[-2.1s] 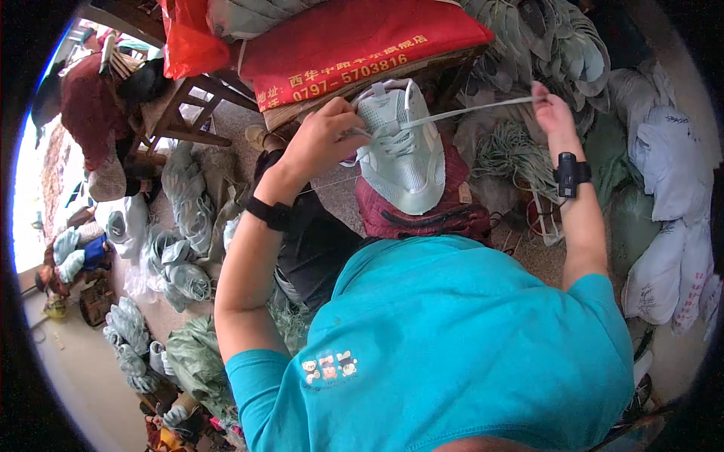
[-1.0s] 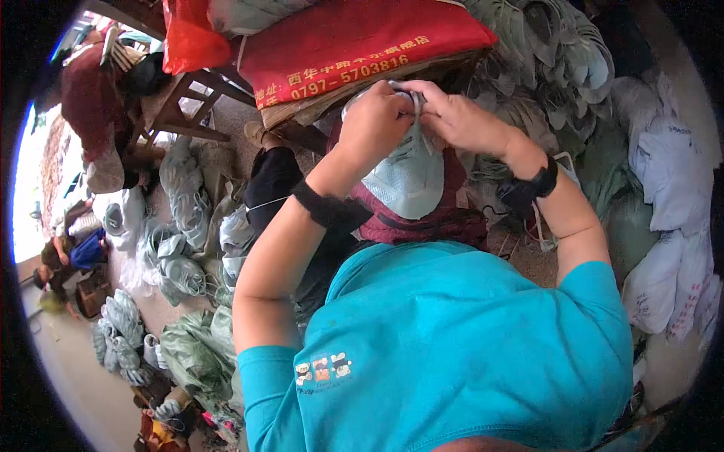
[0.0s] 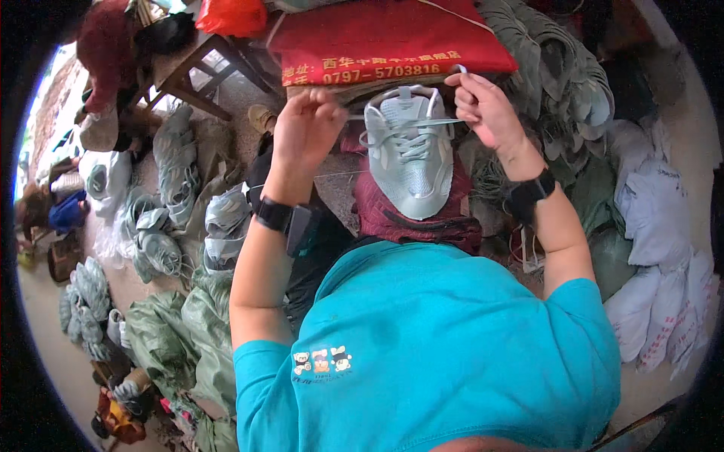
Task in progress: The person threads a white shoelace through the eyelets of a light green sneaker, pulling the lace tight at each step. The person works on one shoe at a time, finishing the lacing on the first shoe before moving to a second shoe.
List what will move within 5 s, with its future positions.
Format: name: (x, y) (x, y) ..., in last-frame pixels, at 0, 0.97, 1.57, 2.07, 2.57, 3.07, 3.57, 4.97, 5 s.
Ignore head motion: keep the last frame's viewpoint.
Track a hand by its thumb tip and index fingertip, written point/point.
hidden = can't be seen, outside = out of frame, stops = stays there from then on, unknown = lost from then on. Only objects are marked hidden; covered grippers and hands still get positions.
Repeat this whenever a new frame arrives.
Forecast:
light green sneaker upper: (409, 156) (409, 156) (413, 160) (413, 158) (413, 160) (410, 158) (413, 158) (429, 215) (429, 215)
white shoelace: (409, 131) (411, 136) (413, 140) (414, 138) (414, 140) (397, 137) (395, 143) hidden hidden
light green sneaker upper: hidden hidden hidden hidden hidden hidden (259, 184) (402, 130) (403, 130)
left hand: (308, 92)/(313, 97) (365, 128)/(366, 123) (370, 130)/(366, 110) (370, 122)/(374, 103) (391, 118)/(382, 120) (297, 106)/(301, 108) (265, 197)/(264, 198) (381, 112)/(339, 78) (391, 116)/(341, 79)
right hand: (464, 77)/(449, 80) (444, 116)/(450, 120) (441, 115)/(435, 101) (447, 118)/(435, 105) (425, 109)/(433, 112) (391, 101)/(397, 99) (402, 115)/(402, 112) (443, 133)/(429, 125) (442, 139)/(428, 129)

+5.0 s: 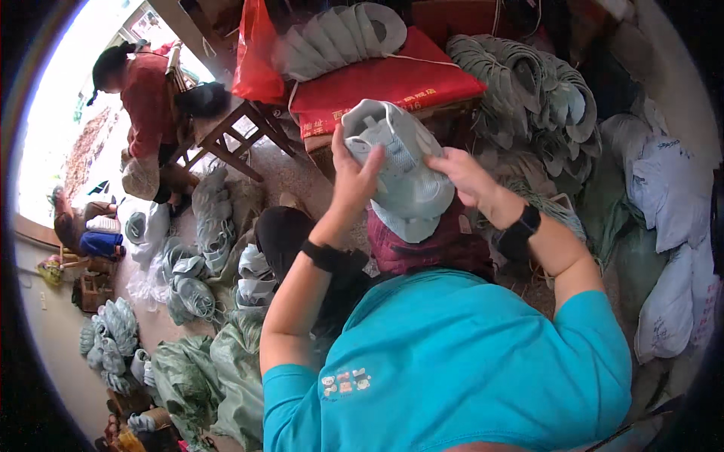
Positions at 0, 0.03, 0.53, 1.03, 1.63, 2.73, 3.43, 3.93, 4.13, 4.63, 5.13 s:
light green sneaker upper: (398, 164) (400, 164) (410, 173) (398, 178) (394, 179) (408, 163) stops
white shoelace: hidden hidden hidden hidden hidden (452, 173) (414, 198) (438, 179) (426, 189) (407, 183) (409, 170)
left hand: (374, 147)/(341, 127) (382, 149)/(343, 128) (386, 144)/(372, 129) (381, 157)/(348, 145) (373, 159)/(350, 146) (348, 284)/(443, 284) (405, 180)/(417, 159) (364, 199)/(372, 206) (394, 205)/(397, 214) (401, 183)/(400, 195) (407, 184)/(396, 165)
right hand: (429, 157)/(419, 155) (428, 161)/(418, 158) (416, 123)/(408, 119) (437, 180)/(438, 171) (523, 204)/(526, 206) (457, 176)/(450, 184) (424, 199)/(417, 205) (496, 163)/(501, 165) (462, 170)/(456, 158) (419, 183)/(416, 178) (427, 165)/(427, 162)

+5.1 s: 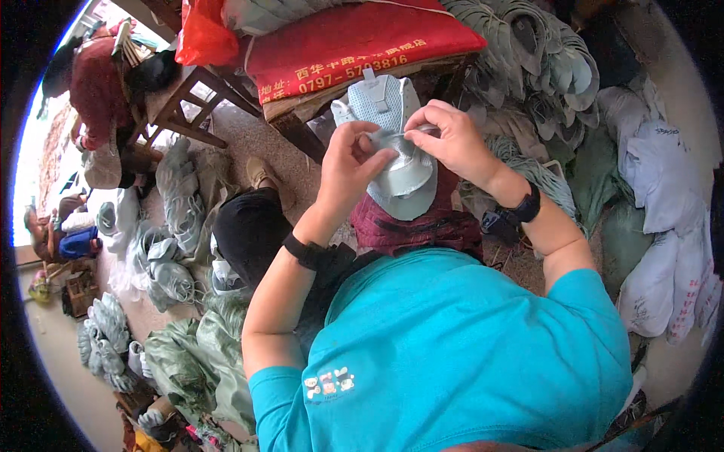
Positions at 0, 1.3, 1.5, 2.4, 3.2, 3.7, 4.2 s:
white shoelace: (393, 138) (388, 141) (387, 140) (376, 143) (395, 135) (396, 134) (391, 136)
left hand: (389, 154)/(376, 133) (394, 158)/(380, 138) (383, 148)/(376, 135) (163, 216)/(165, 214) (364, 154)/(364, 161) (374, 144)/(366, 144) (364, 152)/(361, 136)
right hand: (415, 133)/(414, 129) (398, 135)/(399, 130) (397, 134)/(395, 131) (501, 146)/(502, 144) (520, 148)/(518, 151) (424, 125)/(417, 130) (412, 135)/(424, 144)

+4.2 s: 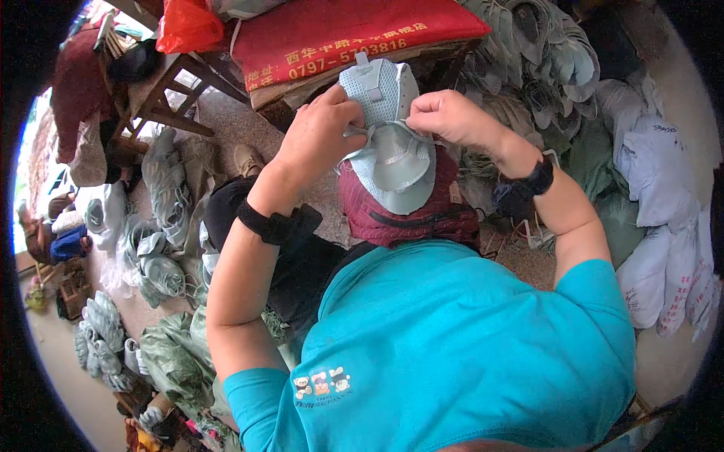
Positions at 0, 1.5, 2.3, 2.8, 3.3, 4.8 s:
white shoelace: (386, 124) (379, 122) (372, 98) (350, 127) (435, 136) (376, 116)
left hand: (358, 141)/(354, 124) (352, 76)/(359, 101) (359, 72)/(367, 86) (320, 69)/(353, 72) (439, 238)/(418, 265) (145, 170)/(150, 160)
right hand: (409, 123)/(420, 132) (402, 117)/(413, 107) (370, 91)/(369, 83) (355, 73)/(346, 68) unknown

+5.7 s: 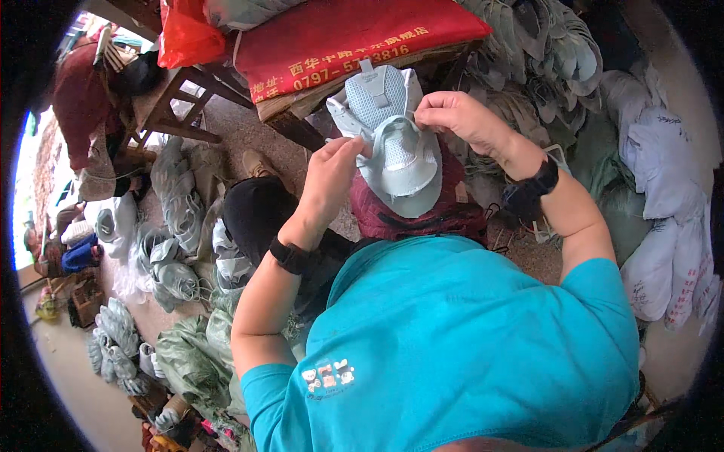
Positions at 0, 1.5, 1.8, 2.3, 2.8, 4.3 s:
white shoelace: (390, 123) (387, 121) (388, 123) (407, 133) (377, 110) (385, 119)
left hand: (358, 141)/(368, 157) (365, 109)/(355, 124) (354, 83)/(363, 107) (330, 47)/(360, 105) (143, 174)/(150, 171) (349, 133)/(358, 144)
right hand: (418, 115)/(418, 126) (413, 122)/(417, 104) (409, 112)/(411, 109) (358, 61)/(339, 79) (501, 21)/(499, 29) (424, 98)/(421, 110)

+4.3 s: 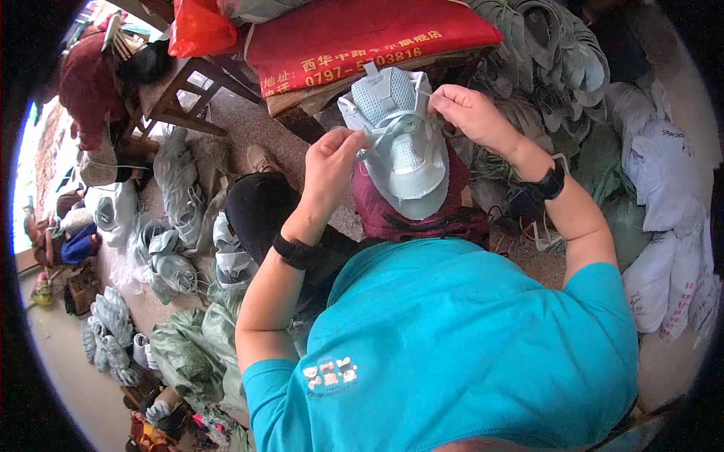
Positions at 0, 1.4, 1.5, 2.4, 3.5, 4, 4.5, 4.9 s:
light green sneaker upper: (397, 136) (399, 131) (398, 131) (397, 135) (400, 143) (389, 108) (399, 123) (406, 127)
white shoelace: (395, 120) (397, 118) (396, 118) (380, 129) (385, 128) (351, 141) (374, 133) (407, 123)
left hand: (358, 132)/(367, 143) (362, 126)/(355, 124) (364, 124)/(356, 123) (326, 92)/(340, 96) (363, 108)/(356, 103) (361, 119)/(360, 97) (372, 123)/(364, 121) (374, 108)/(364, 109)
right hand: (435, 101)/(430, 112) (430, 112)/(428, 93) (430, 114)/(430, 94) (408, 93)/(405, 89) (389, 106)/(381, 96) (269, 271)/(265, 262) (312, 285)/(303, 275) (347, 259)/(346, 249)

